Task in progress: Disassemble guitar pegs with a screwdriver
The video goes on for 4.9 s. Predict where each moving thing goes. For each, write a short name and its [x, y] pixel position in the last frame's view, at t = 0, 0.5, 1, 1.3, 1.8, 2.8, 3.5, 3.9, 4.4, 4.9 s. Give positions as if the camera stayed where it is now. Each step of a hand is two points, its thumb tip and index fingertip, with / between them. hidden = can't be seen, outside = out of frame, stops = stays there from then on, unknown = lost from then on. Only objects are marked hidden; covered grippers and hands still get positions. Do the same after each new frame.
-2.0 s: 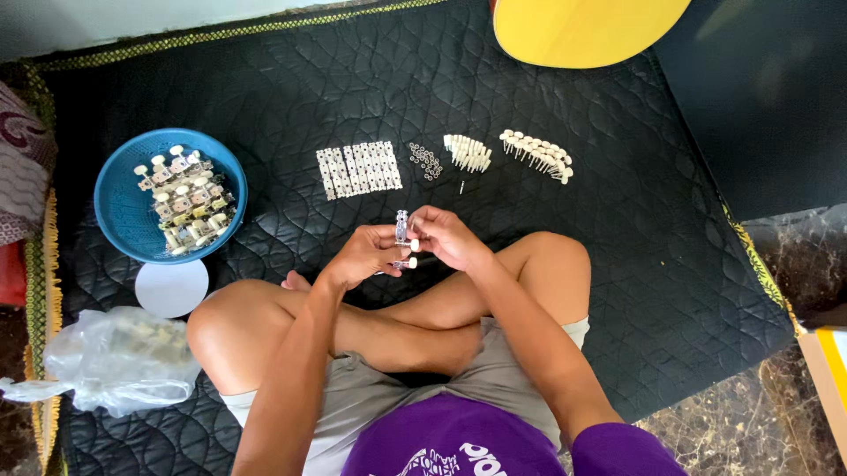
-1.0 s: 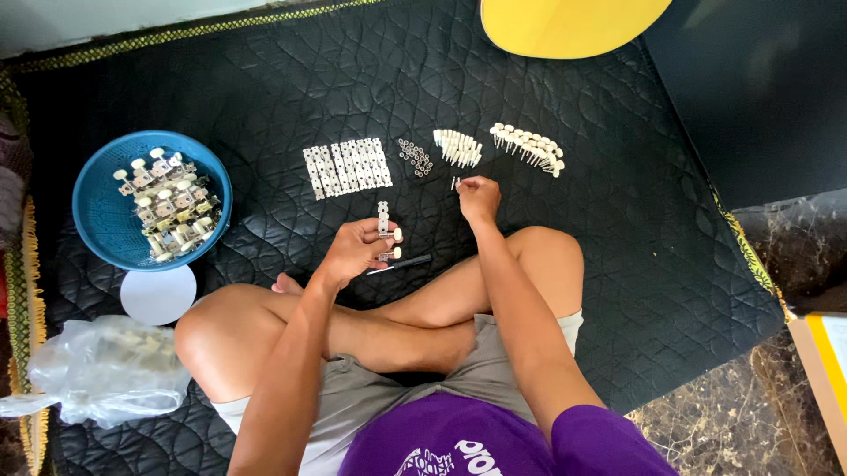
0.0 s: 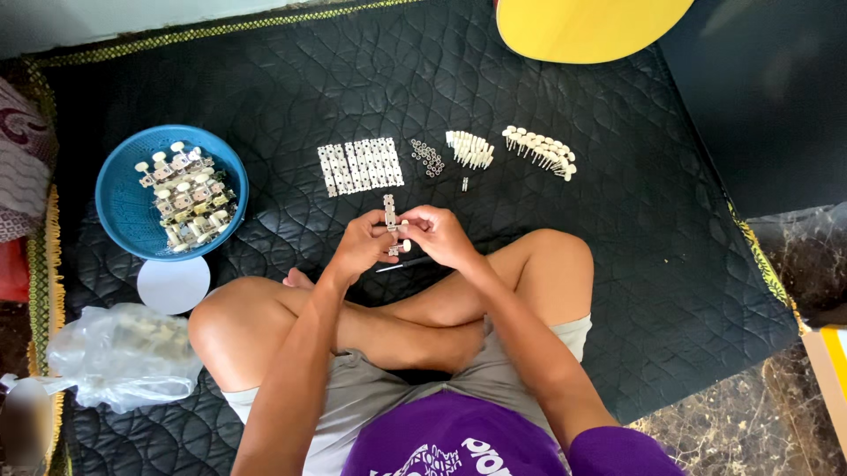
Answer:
metal tuner mounting plate: [390, 222] [394, 228] [392, 233] [388, 230] [387, 228] [386, 228] [373, 201] [366, 201] [355, 195] [343, 192]
black-handled screwdriver: [405, 264] [405, 264] [405, 264] [405, 264] [405, 264] [405, 264] [405, 264] [402, 257] [411, 228] [409, 225]
tuning key with white knob: [400, 227] [405, 232] [425, 204] [540, 134] [556, 148] [546, 149] [562, 177] stops
tuning key with white knob: [402, 246] [406, 251] [403, 254] [398, 251] [398, 249] [396, 251] [391, 221] [386, 217] [377, 215] [368, 208]
left hand: [399, 236]/[400, 221] [405, 239]/[402, 234] [402, 245]/[401, 237] [397, 241]/[396, 233] [395, 237]/[395, 232] [393, 238]/[392, 233] [391, 231]/[380, 196] [384, 230]/[377, 198] [373, 223]/[371, 203] [369, 217]/[366, 204]
right hand: [402, 227]/[399, 216] [403, 229]/[401, 227] [426, 203]/[419, 197] [536, 140]/[542, 126] [558, 144]/[554, 137] [546, 145]/[543, 140] [405, 273]/[400, 255] [397, 263]/[396, 254] [408, 233]/[409, 225] [406, 229]/[402, 220]

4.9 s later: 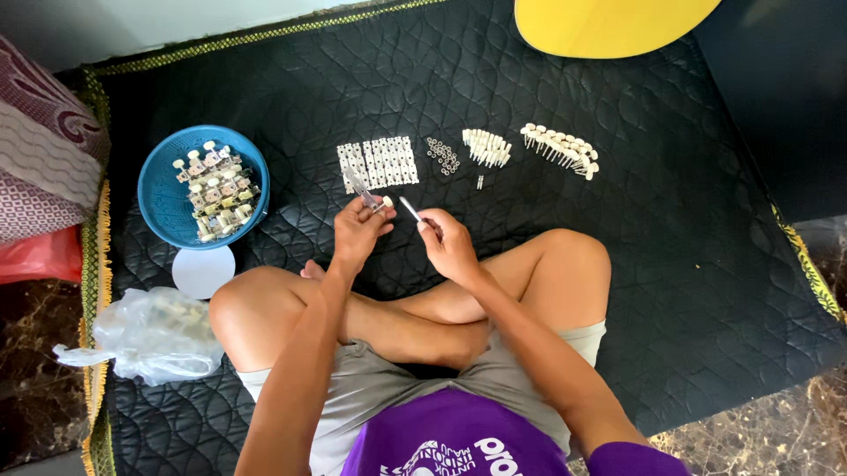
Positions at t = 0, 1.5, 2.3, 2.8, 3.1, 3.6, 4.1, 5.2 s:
black-handled screwdriver: [422, 221] [389, 231] [392, 222] stops
right hand: [419, 225]/[416, 215] [392, 223]/[378, 220] [392, 227]/[392, 207] [389, 232]/[393, 212] [394, 229]/[394, 213] [390, 223]/[393, 211] [397, 220]/[401, 220] [385, 227]/[390, 213]

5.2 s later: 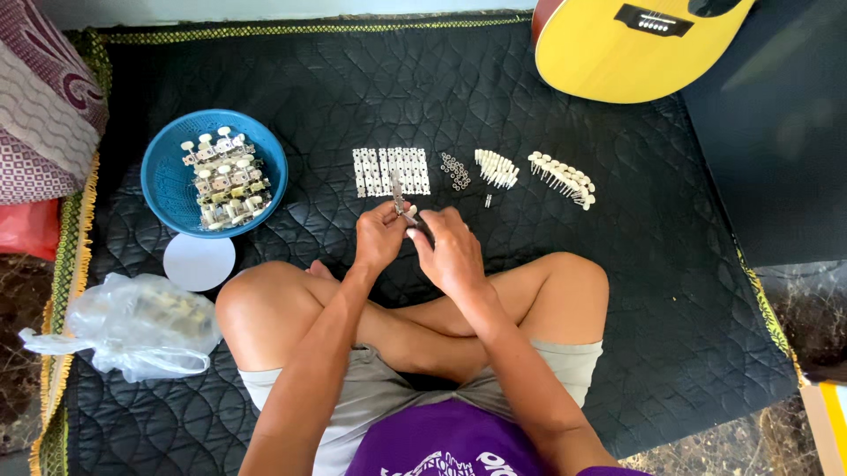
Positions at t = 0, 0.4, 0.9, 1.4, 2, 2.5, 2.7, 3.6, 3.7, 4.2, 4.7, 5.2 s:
metal tuner mounting plate: [397, 193] [397, 194] [399, 197] [397, 197] [397, 199] [397, 197] [392, 198] [419, 214] [420, 219] [423, 230] [420, 217] [422, 215]
black-handled screwdriver: [420, 227] [419, 226] [421, 228] [419, 230] [420, 231] [419, 229] [434, 226] [434, 276] stops
tuning key with white knob: [409, 212] [409, 210] [408, 212] [408, 212] [407, 215] [408, 214] [406, 213] [427, 240] stops
small dark gear: hidden hidden hidden hidden hidden hidden hidden hidden hidden [425, 251] [461, 184] [451, 177]
left hand: [409, 216]/[410, 205] [406, 217]/[408, 205] [404, 218]/[408, 205] [403, 220]/[408, 206] [405, 221]/[407, 207] [404, 220]/[407, 207] [404, 216]/[405, 206] [431, 242]/[429, 235] [433, 251]/[430, 243] [425, 265]/[428, 254] [425, 250]/[427, 239] [426, 247]/[430, 235]
right hand: [415, 233]/[421, 219] [414, 236]/[418, 218] [427, 232]/[427, 231] [423, 236]/[421, 228] [423, 238]/[421, 227] [429, 239]/[418, 231] [436, 233]/[436, 214] [442, 239]/[428, 230] [435, 246]/[421, 234] [429, 252]/[426, 250] [465, 185]/[462, 184] [454, 181]/[452, 184]

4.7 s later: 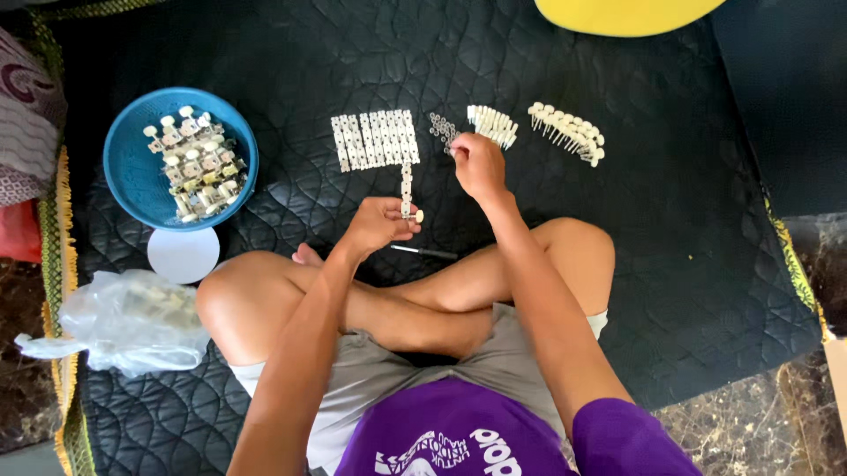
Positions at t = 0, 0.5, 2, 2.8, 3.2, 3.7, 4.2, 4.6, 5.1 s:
metal tuner mounting plate: [406, 189] [409, 187] [411, 202] [404, 195] [404, 195] [403, 190] [401, 190] [410, 197] [401, 213]
left hand: [414, 225]/[416, 212] [415, 222]/[419, 208] [419, 223]/[422, 225] [412, 214]/[415, 216] [411, 214]/[414, 216] [407, 204]/[413, 209] [406, 202]/[412, 203] [425, 214]/[421, 207] [405, 202]/[405, 211]
right hand: [454, 150]/[451, 148] [444, 144]/[442, 148] [457, 183]/[452, 176] [495, 161]/[490, 155] [494, 162]/[488, 156] [495, 159]/[492, 154] [419, 203]/[415, 217] [417, 216]/[416, 223] [415, 228]/[413, 230]

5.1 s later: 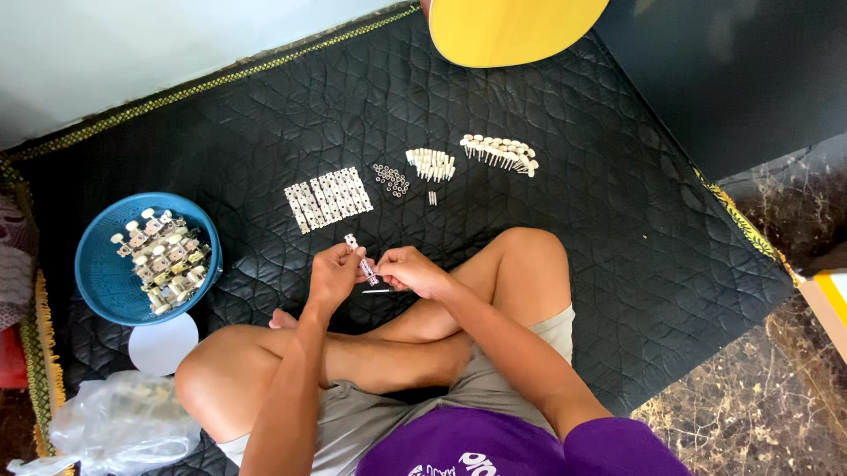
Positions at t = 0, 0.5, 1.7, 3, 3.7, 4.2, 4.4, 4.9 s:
metal tuner mounting plate: [361, 259] [357, 261] [349, 258] [348, 255] [327, 249] [304, 246] [277, 232] [276, 216]
tuning key with white knob: [376, 271] [378, 269] [509, 157] [502, 148] hidden hidden hidden hidden
left hand: [363, 248]/[365, 257] [358, 248]/[361, 260] [350, 252]/[355, 250] [347, 250]/[351, 245] [328, 244]/[329, 240] [305, 243]/[310, 236] [279, 239]/[283, 228] [262, 243]/[266, 242]
right hand: [378, 270]/[378, 273] [377, 273]/[372, 262] [510, 156]/[506, 153] [505, 146]/[501, 142] [342, 277]/[334, 274] [312, 274]/[312, 275] [292, 260]/[290, 262] [279, 246]/[283, 240]

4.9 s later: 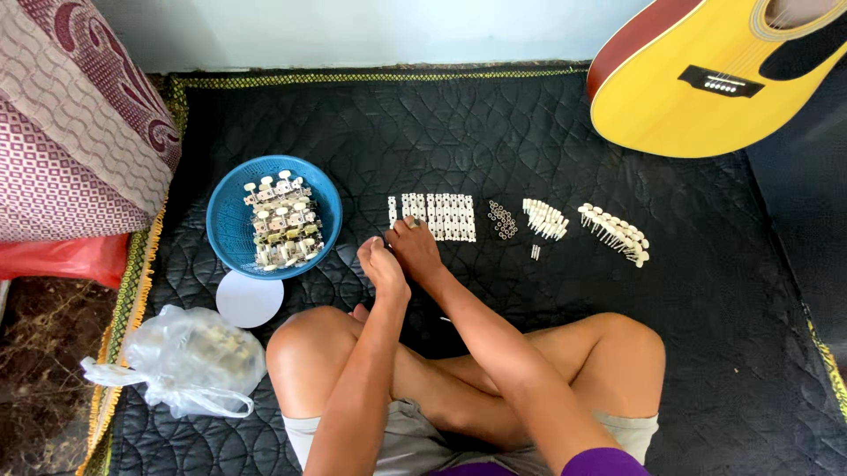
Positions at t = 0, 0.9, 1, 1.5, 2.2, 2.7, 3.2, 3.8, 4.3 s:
left hand: [374, 236]/[374, 236] [384, 238]/[388, 238] [383, 239]/[388, 238] [378, 239]/[381, 242] [363, 240]/[369, 242] [379, 239]/[385, 242] [375, 236]/[382, 239] [366, 235]/[371, 238] [397, 232]/[399, 233]
right hand: [386, 244]/[392, 240] [391, 247]/[392, 240] [392, 247]/[393, 240] [403, 233]/[399, 222] [286, 246]/[282, 248] [288, 262]/[296, 258] [292, 258]/[301, 261] [297, 268]/[299, 257] [287, 237]/[287, 236]

